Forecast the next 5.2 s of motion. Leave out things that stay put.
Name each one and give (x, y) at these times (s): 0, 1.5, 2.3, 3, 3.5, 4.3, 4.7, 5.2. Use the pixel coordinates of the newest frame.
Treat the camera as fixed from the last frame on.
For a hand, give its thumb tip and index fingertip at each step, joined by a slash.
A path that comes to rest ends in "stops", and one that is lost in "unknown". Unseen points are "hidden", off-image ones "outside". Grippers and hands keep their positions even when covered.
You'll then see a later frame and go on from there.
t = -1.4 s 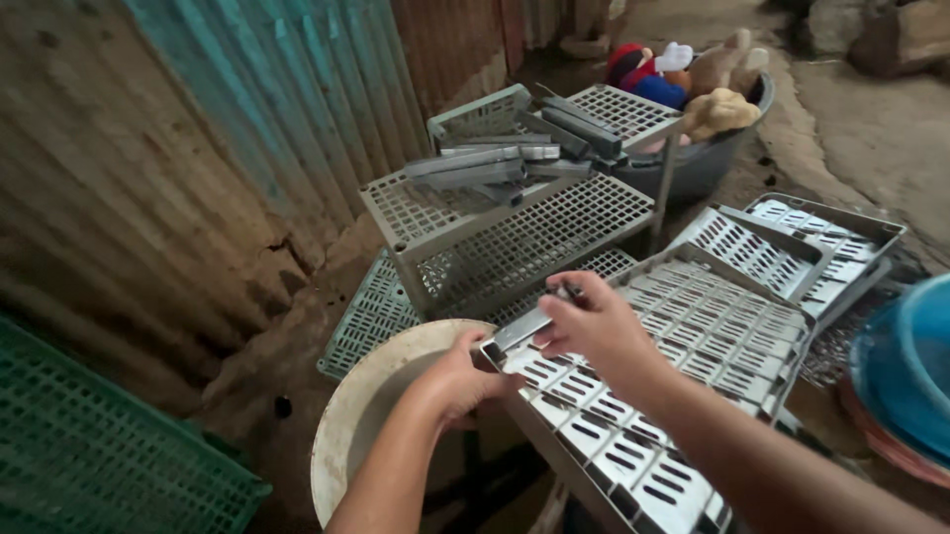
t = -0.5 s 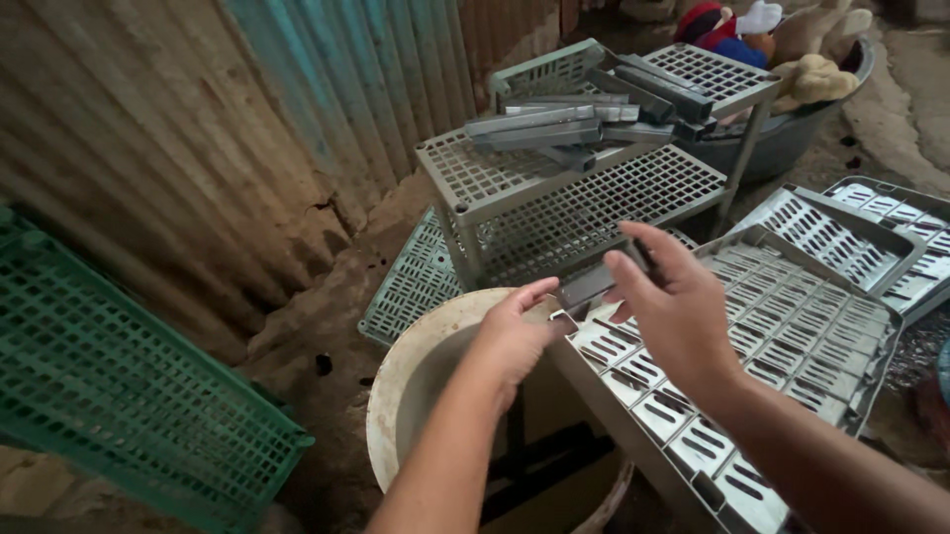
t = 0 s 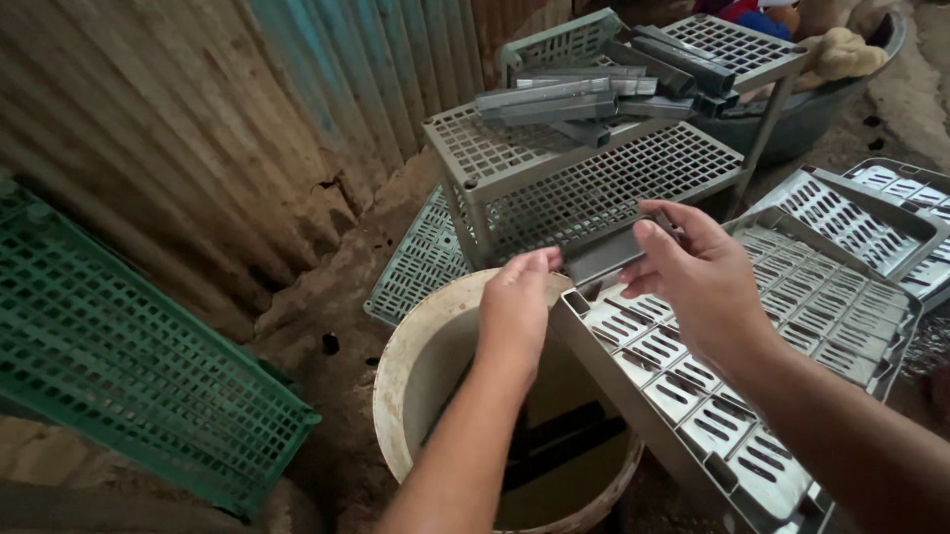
grey slotted plastic shelf tray: (735, 363) (722, 367) (746, 365) (755, 354) (750, 355) (754, 352) (753, 356) (749, 336)
short grey rectangular shelf leg: (609, 252) (583, 280) (604, 278) (601, 281) (601, 287) (600, 284) (610, 284) (591, 235)
left hand: (550, 260)/(553, 250) (602, 342)/(576, 286) (624, 229)/(630, 256) (612, 248)/(612, 264) (611, 250)/(614, 265) (609, 243)/(620, 268) (613, 246)/(620, 265) (602, 238)/(601, 257)
right hand: (645, 228)/(636, 209) (587, 268)/(601, 230) (626, 228)/(587, 297) (619, 234)/(584, 306) (616, 236)/(588, 305) (623, 236)/(576, 297) (621, 239)/(575, 290) (605, 238)/(577, 258)

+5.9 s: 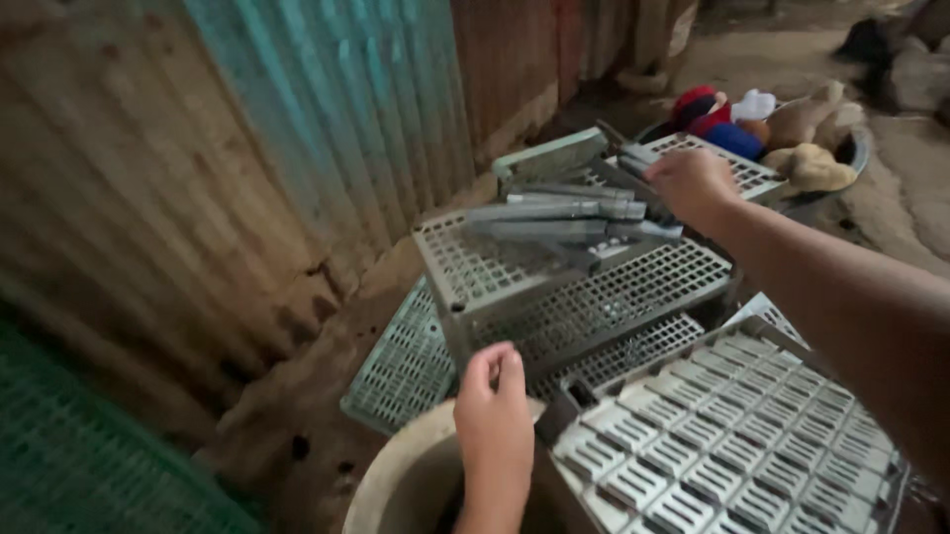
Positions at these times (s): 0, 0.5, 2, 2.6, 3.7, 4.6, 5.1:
grey slotted plastic shelf tray: (727, 452) (727, 452) (732, 482) (726, 482) (723, 485) (728, 479) (732, 493)
short grey rectangular shelf leg: (566, 408) (566, 408) (569, 389) (556, 377) (556, 382) (560, 383) (570, 403)
short grey rectangular shelf leg: hidden hidden (630, 290) (686, 516) outside outside outside
left hand: (510, 354)/(508, 348) (510, 372)/(510, 365) (557, 425)/(528, 436) (593, 462)/(577, 457) (637, 507)/(638, 514) (639, 498)/(644, 505) (701, 495)/(700, 522)
right hand: (659, 179)/(650, 181) (602, 204)/(601, 197) (643, 251)/(638, 245) (702, 495)/(696, 454) (714, 521)/(709, 484) outside/(682, 494) (695, 486)/(687, 476)

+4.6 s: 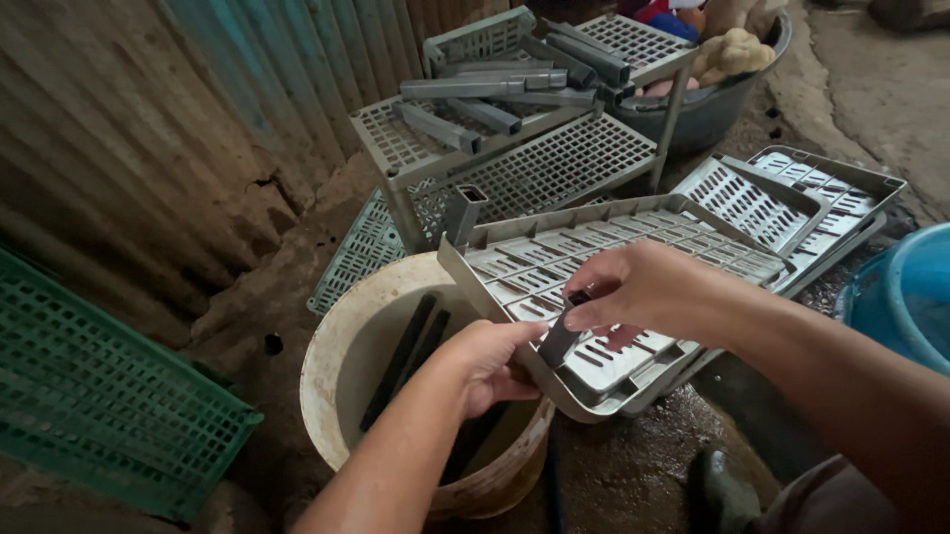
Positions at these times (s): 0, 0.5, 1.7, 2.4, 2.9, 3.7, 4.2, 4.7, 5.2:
left hand: (543, 318)/(553, 330) (579, 290)/(592, 329) (585, 306)/(589, 325) (576, 307)/(550, 324) (579, 307)/(581, 319) (575, 300)/(582, 324) (584, 301)/(576, 336) (581, 304)/(587, 324) (586, 302)/(589, 321)
right hand: (559, 315)/(569, 299) (579, 290)/(586, 300) (572, 296)/(571, 312) (574, 296)/(578, 324) (575, 294)/(574, 319) (572, 288)/(571, 316) (580, 307)/(574, 321) (580, 309)/(573, 315) (580, 307)/(577, 312)

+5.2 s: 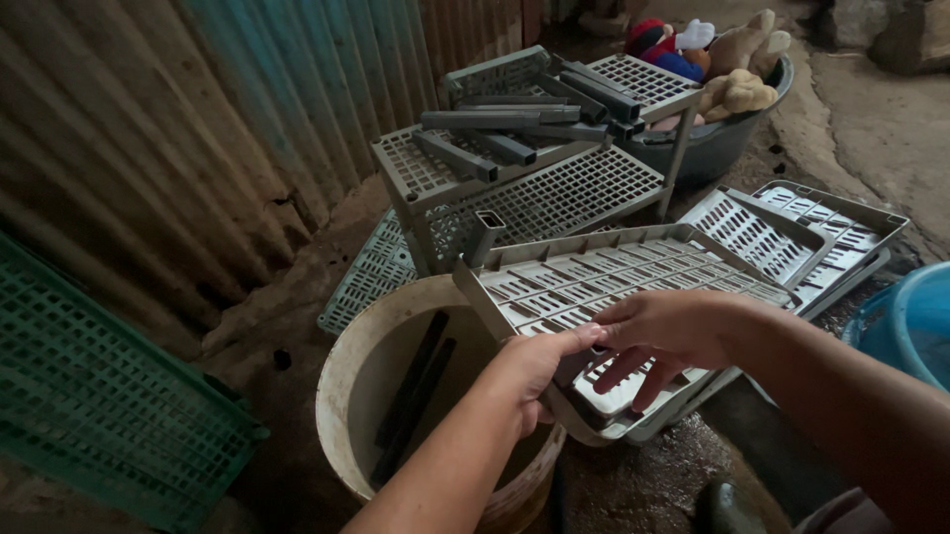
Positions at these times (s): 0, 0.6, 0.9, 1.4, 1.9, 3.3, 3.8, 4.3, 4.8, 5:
grey slotted plastic shelf tray: (615, 313) (618, 316) (619, 313) (618, 315) (619, 315) (619, 322) (627, 329) (630, 319) stops
left hand: (597, 328)/(600, 347) (602, 328)/(593, 355) (600, 326)/(567, 354) (537, 312)/(551, 319) (530, 313)/(525, 320) (498, 294)/(487, 290) (496, 256)/(464, 240) (514, 239)/(477, 210) (492, 241)/(466, 220) (490, 240)/(465, 221)
right hand: (591, 333)/(588, 338) (593, 332)/(593, 336) (592, 327)/(593, 327) (600, 304)/(598, 314) (602, 305)/(599, 317) (607, 299)/(600, 310) (616, 280)/(606, 287) (585, 170)/(587, 140) (526, 144)/(547, 93) (519, 148)/(529, 108)

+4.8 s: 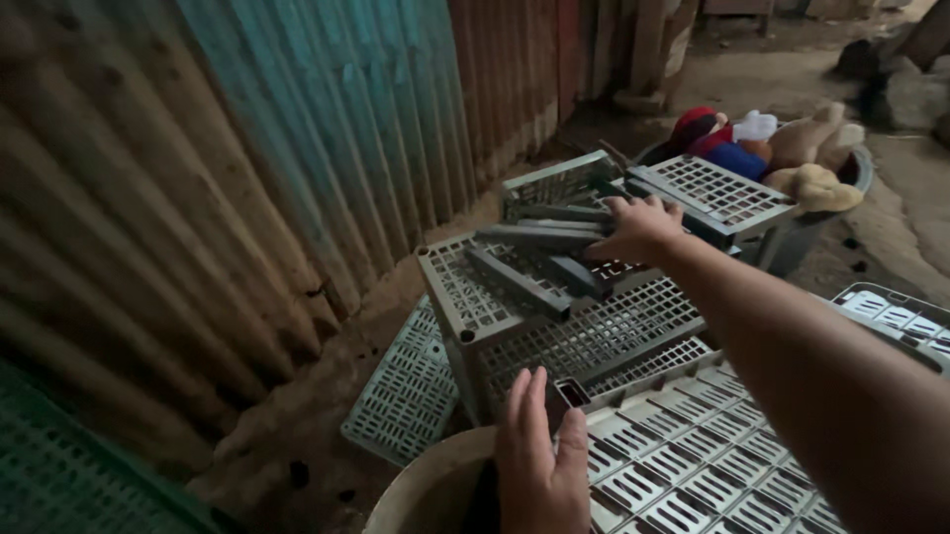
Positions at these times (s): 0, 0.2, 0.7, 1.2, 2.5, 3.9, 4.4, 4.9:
grey slotted plastic shelf tray: (712, 467) (712, 467) (712, 467) (712, 467) (716, 467) outside (932, 227) (787, 241)
short grey rectangular shelf leg: (567, 398) (567, 398) (567, 398) (567, 398) (550, 374) outside outside outside
left hand: (575, 412)/(537, 372) (572, 409)/(535, 372) (572, 412)/(537, 376) (573, 411)/(536, 374) (569, 466)/(566, 457) (779, 476)/(841, 443) (824, 132)/(798, 129) (530, 216)/(597, 236)
right hand: (589, 260)/(609, 204) (582, 266)/(590, 220) (613, 216)/(609, 203) (602, 233)/(625, 218) outside outside outside outside

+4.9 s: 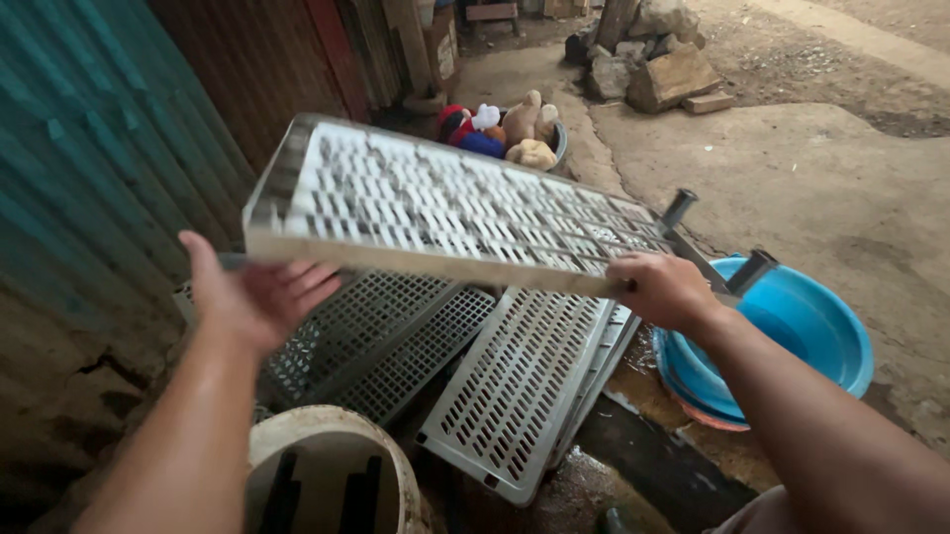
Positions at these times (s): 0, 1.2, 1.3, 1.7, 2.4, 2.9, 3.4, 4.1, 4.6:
grey slotted plastic shelf tray: (482, 208) (458, 362) (455, 362) (452, 366) (441, 373) (435, 382) (435, 375) (436, 373) (413, 373)
short grey rectangular shelf leg: (751, 271) (612, 310) (612, 310) (600, 313) (583, 322) (577, 331) (569, 330) (581, 318) hidden
short grey rectangular shelf leg: (678, 208) (541, 283) (540, 285) (530, 289) (515, 296) (510, 305) (503, 306) (514, 293) hidden
short grey rectangular shelf leg: hidden (441, 352) (423, 373) (411, 429) (406, 430) (411, 429) (423, 429) (414, 430) (428, 446)
left hand: (183, 234)/(286, 238) (383, 412)/(378, 399) (375, 406)/(374, 401) (357, 400)/(391, 406) (379, 390)/(406, 406) (388, 395)/(417, 413) (395, 402)/(412, 413) (347, 369)/(375, 367) (325, 377)/(337, 372)
right hand: (612, 292)/(610, 282) (446, 338)/(452, 320) (431, 360)/(426, 337) (402, 419)/(396, 412) (376, 442)/(376, 402) (394, 391)/(418, 406) (412, 396)/(424, 436) (413, 339)/(416, 372) (398, 245)/(400, 243)

